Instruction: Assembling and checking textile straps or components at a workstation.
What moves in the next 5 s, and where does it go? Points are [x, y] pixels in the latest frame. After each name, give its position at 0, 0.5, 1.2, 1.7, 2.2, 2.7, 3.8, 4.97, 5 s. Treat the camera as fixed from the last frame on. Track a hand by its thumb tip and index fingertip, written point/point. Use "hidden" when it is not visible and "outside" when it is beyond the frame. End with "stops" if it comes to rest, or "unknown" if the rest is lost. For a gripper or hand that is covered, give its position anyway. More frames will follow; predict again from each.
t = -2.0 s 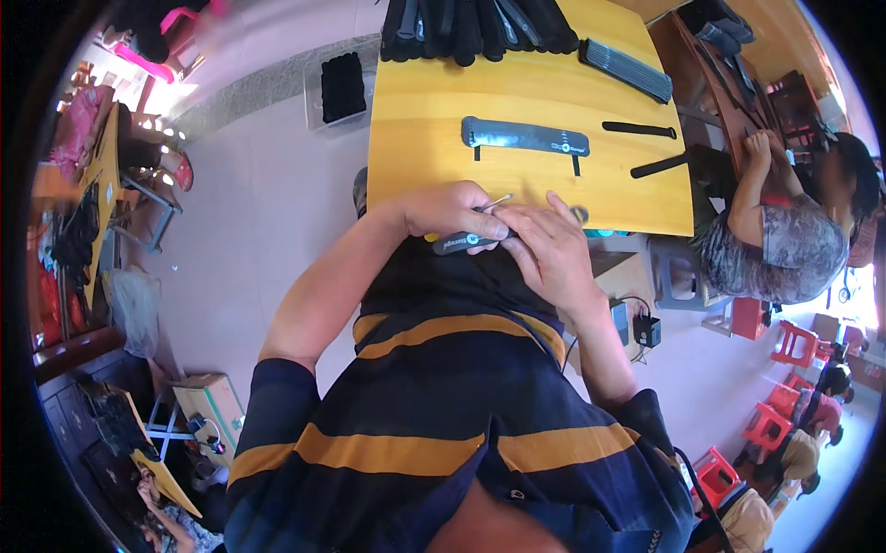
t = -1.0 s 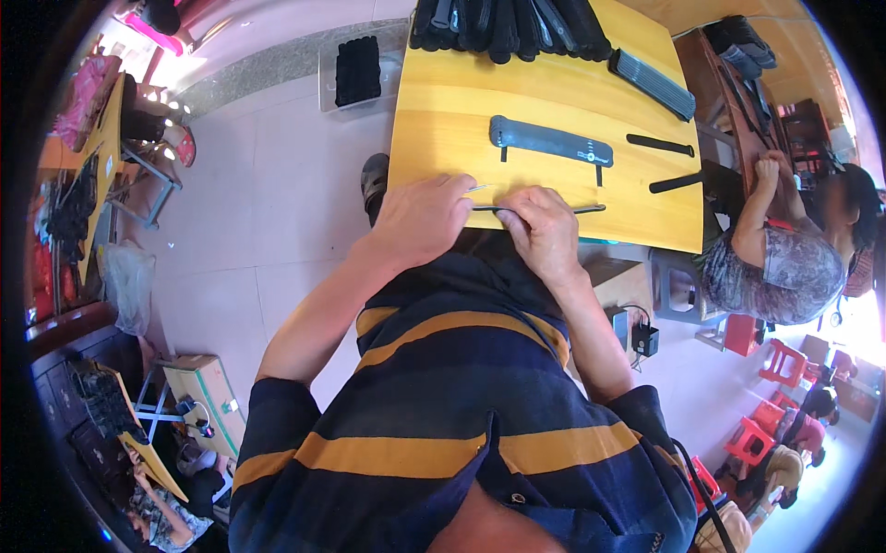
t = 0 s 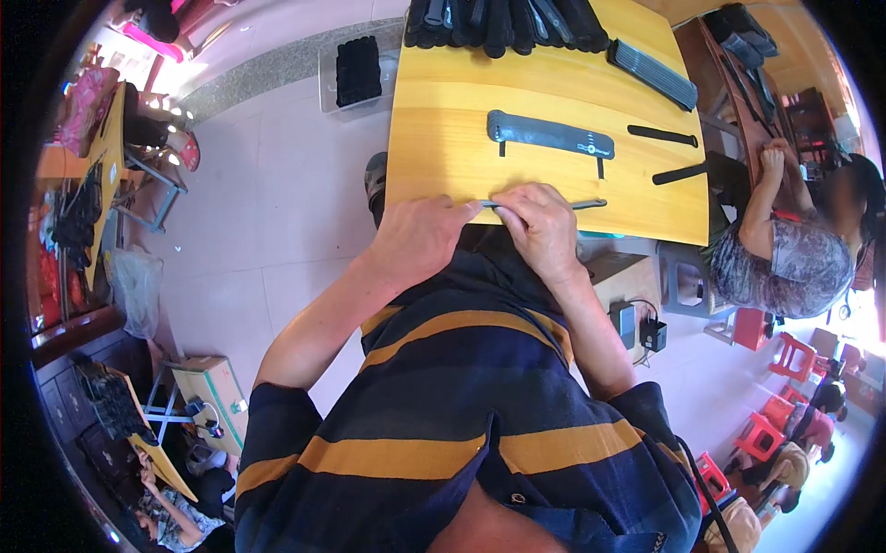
gray logo-printed strap: [537, 205] [535, 204] [536, 203] [533, 199] [534, 200] [533, 200] [537, 201] [582, 192] [583, 189]
left hand: [458, 221]/[476, 208] [454, 214]/[472, 203] [447, 210]/[457, 209] [437, 208]/[457, 198] [439, 210]/[461, 200] [445, 211]/[464, 200] [442, 208]/[451, 209] [481, 212]/[496, 189] [485, 214]/[499, 190]

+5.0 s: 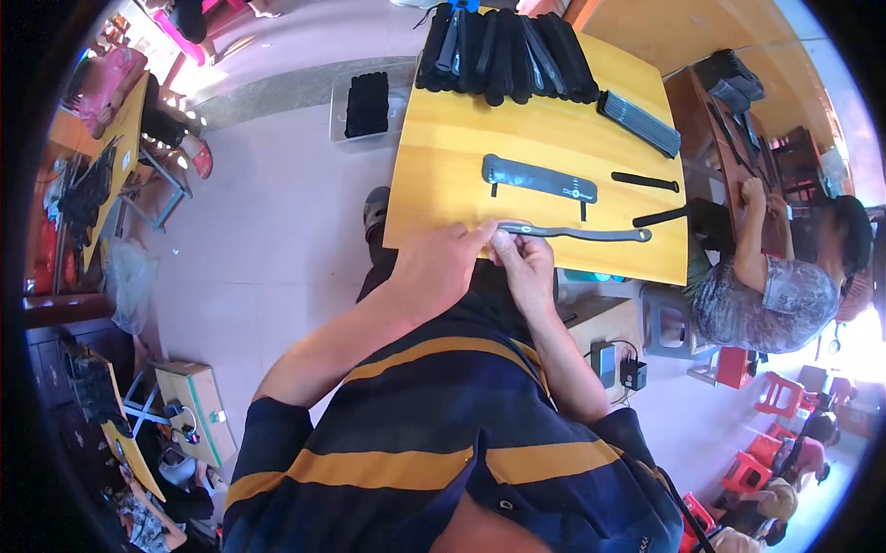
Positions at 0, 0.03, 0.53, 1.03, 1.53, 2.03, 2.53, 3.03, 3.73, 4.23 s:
gray logo-printed strap: [565, 232] [566, 229] [553, 208] [555, 206] [538, 186] [531, 179] [526, 185] [507, 192] [450, 205] [469, 286]
left hand: [472, 246]/[486, 226] [474, 248]/[489, 227] [473, 249]/[486, 236] [478, 248]/[491, 235] [469, 245]/[487, 235] [462, 246]/[485, 240] [497, 259]/[478, 234] [480, 297]/[468, 291] [484, 308]/[452, 305] [389, 258]/[371, 258]
right hand: [495, 235]/[492, 233] [495, 233]/[491, 231] [491, 239]/[487, 239] [493, 240]/[489, 242] [496, 239]/[494, 248] [497, 238]/[489, 250] [501, 236]/[485, 249] [493, 278]/[478, 300] [480, 280]/[470, 295] [527, 317]/[541, 327]

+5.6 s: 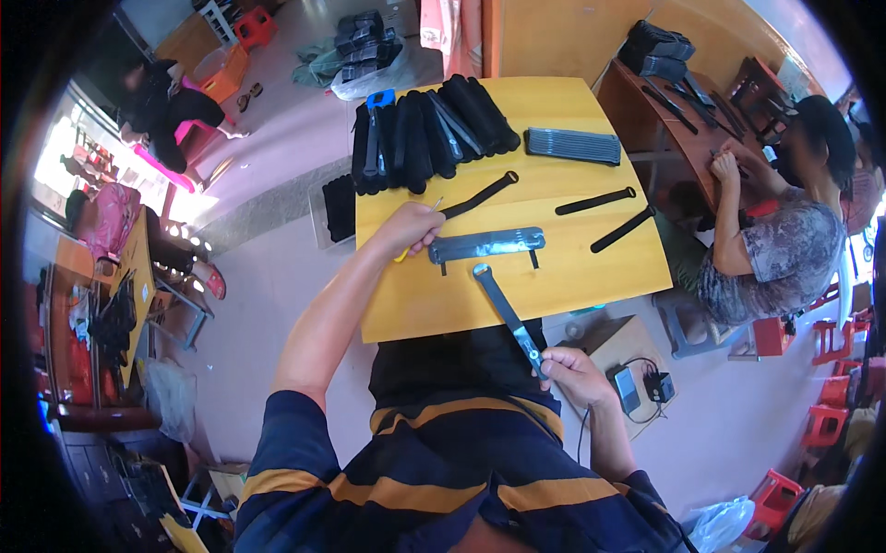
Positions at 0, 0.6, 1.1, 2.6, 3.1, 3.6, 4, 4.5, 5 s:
gray logo-printed strap: [509, 318] [528, 301] [524, 296] [471, 310] [476, 310] stops
small yellow-handled pick tool: [410, 245] hidden hidden [414, 314] [429, 315] stops
black strap with loop end: [479, 198] [453, 189] stops
left hand: [446, 215]/[433, 233] [413, 222]/[398, 218] [494, 363]/[490, 320] [405, 324]/[408, 313] [414, 330]/[423, 320] [413, 327]/[423, 317] [414, 330]/[419, 326] [414, 329]/[425, 320] [418, 327]/[426, 319]
right hand: [541, 365]/[535, 374] [526, 365]/[521, 367] [496, 332]/[493, 329] [453, 317]/[452, 311] stops

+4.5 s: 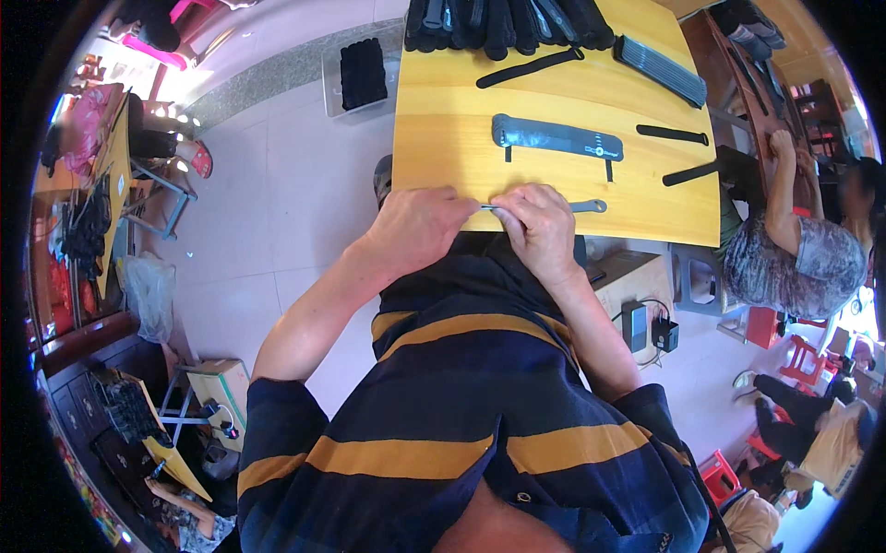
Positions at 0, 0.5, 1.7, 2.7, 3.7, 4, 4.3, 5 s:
gray logo-printed strap: [537, 207] [539, 206] [531, 206] [531, 199] [548, 195] stops
small yellow-handled pick tool: [480, 206] [483, 206] [467, 206] [463, 200] hidden hidden hidden hidden
left hand: [456, 218]/[471, 209] [461, 216]/[472, 208] [443, 217]/[458, 209] [441, 210]/[448, 205] [442, 213]/[449, 211] [454, 211]/[451, 213] [450, 200]/[453, 200] [466, 205]/[469, 205]
right hand: [499, 211]/[502, 206] [501, 209]/[503, 202] [503, 211]/[502, 203] [481, 204]/[483, 198] [481, 203]/[485, 200] stops

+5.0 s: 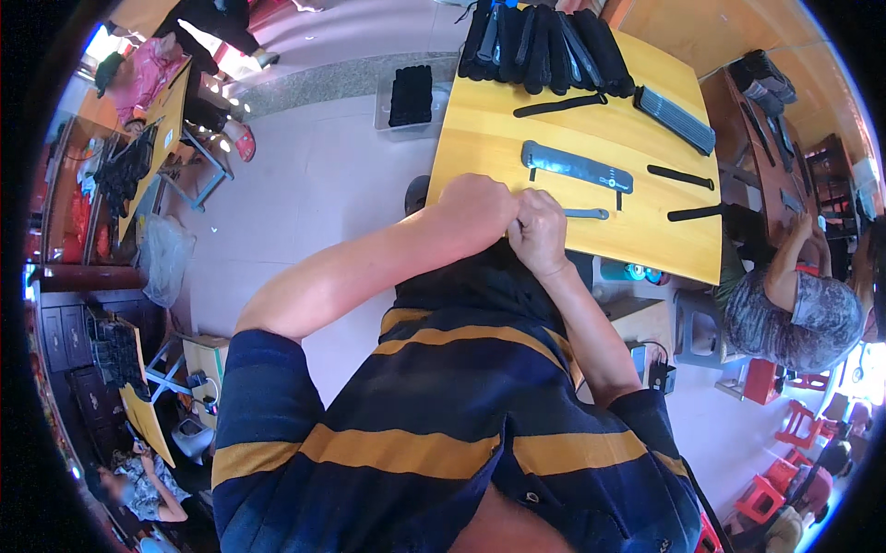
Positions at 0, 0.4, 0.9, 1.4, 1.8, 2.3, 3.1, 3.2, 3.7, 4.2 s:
gray logo-printed strap: [565, 213] [566, 212] [590, 186] [588, 178] [588, 172] [587, 175] [565, 178] [566, 180] [555, 176] [521, 171]
small yellow-handled pick tool: hidden hidden hidden hidden hidden [514, 213] [504, 214] [506, 218] [503, 220] [493, 222]
left hand: [489, 215]/[492, 217] [477, 217]/[497, 210] [506, 218]/[522, 205] [512, 221]/[526, 209] [512, 224]/[529, 213] [511, 221]/[519, 213] [513, 229]/[508, 226] [512, 228]/[507, 227] [502, 227]/[496, 223] [497, 234]/[492, 234]
right hand: [505, 213]/[511, 214] [511, 216]/[511, 212] [531, 212]/[529, 212] [534, 212]/[532, 216] [535, 212]/[536, 220] [537, 209]/[537, 217] [527, 235]/[533, 239] [525, 236]/[534, 240] [515, 235]/[522, 243] [510, 229]/[497, 232]

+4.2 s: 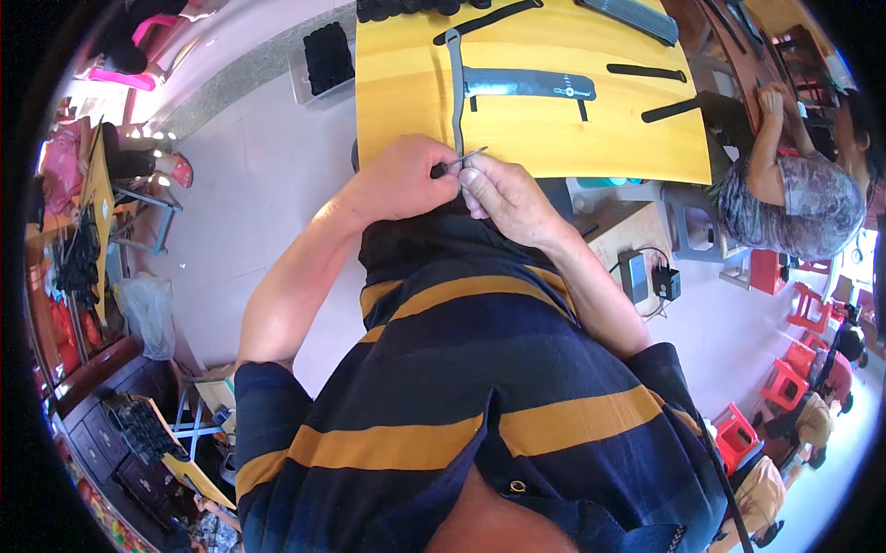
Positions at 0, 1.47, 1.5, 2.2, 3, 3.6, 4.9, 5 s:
gray logo-printed strap: [458, 104] [477, 108] [473, 110] [511, 116] [538, 158] [522, 154] stops
small yellow-handled pick tool: [442, 169] [454, 174] [451, 173] [464, 159] [473, 171] [444, 157] [463, 159] [462, 159]
left hand: [449, 182]/[444, 182] [465, 181]/[458, 183] [464, 181]/[458, 183] [473, 184]/[467, 197] [487, 178]/[487, 169] [447, 159]/[447, 152] [439, 171]/[452, 162] [439, 171]/[452, 162]
right hand: [463, 172]/[449, 179] [473, 190]/[484, 193] [473, 193]/[485, 194] [476, 189]/[461, 185] [522, 168]/[501, 189] [493, 164]/[497, 157] stops

